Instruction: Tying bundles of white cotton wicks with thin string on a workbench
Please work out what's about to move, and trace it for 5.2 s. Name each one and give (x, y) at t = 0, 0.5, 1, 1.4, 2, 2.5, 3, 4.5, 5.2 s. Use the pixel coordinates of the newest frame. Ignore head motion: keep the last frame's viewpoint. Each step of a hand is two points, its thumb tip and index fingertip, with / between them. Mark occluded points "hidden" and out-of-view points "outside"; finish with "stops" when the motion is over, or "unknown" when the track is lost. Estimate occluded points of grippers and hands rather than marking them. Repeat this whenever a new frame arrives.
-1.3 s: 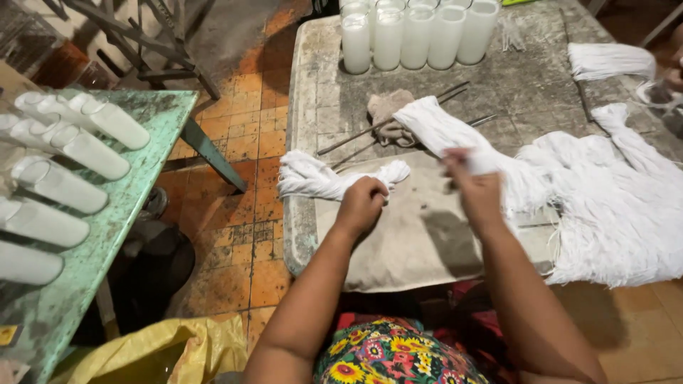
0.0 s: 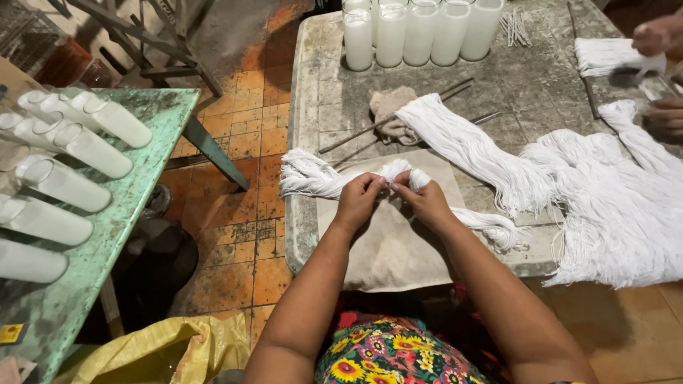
long white cotton wick bundle: (459, 214) (487, 184) (527, 185) (516, 230) (515, 242) (512, 243) (510, 242) (463, 223) (442, 220)
thin white string: hidden hidden (485, 213) (440, 202) (428, 232) (425, 233) (421, 226) (415, 215) (407, 210)
left hand: (385, 177)/(386, 181) (373, 172)/(374, 164) (408, 183)/(409, 163) (385, 204)/(392, 213) (346, 222)/(345, 222) (347, 226)/(346, 229) (339, 225)/(335, 224) (413, 217)/(411, 210) (400, 212)/(399, 208)
right hand: (391, 185)/(394, 180) (497, 143)/(490, 143) (503, 180)/(504, 208) (496, 187)/(495, 193) (524, 193)/(530, 199) (518, 195)/(525, 199) (513, 197)/(517, 198) (422, 213)/(440, 192) (411, 216)/(410, 215)

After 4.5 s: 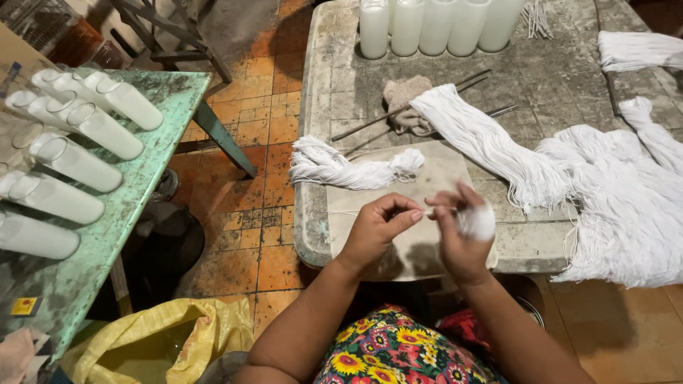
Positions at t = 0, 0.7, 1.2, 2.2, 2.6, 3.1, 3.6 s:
long white cotton wick bundle: (475, 224) (452, 220) (457, 222) (571, 201) (516, 200) (506, 201) (629, 182)
left hand: (423, 215)/(421, 208) (410, 210)/(409, 206) (413, 213)/(411, 208) (423, 205)/(429, 200) (407, 174)/(410, 165) (396, 169)/(399, 152) (394, 169)/(399, 153)
right hand: (433, 211)/(452, 191) (421, 214)/(420, 213) (419, 216)/(423, 211) (639, 210)/(639, 205) (435, 171)/(437, 168) (420, 178)/(424, 174) outside

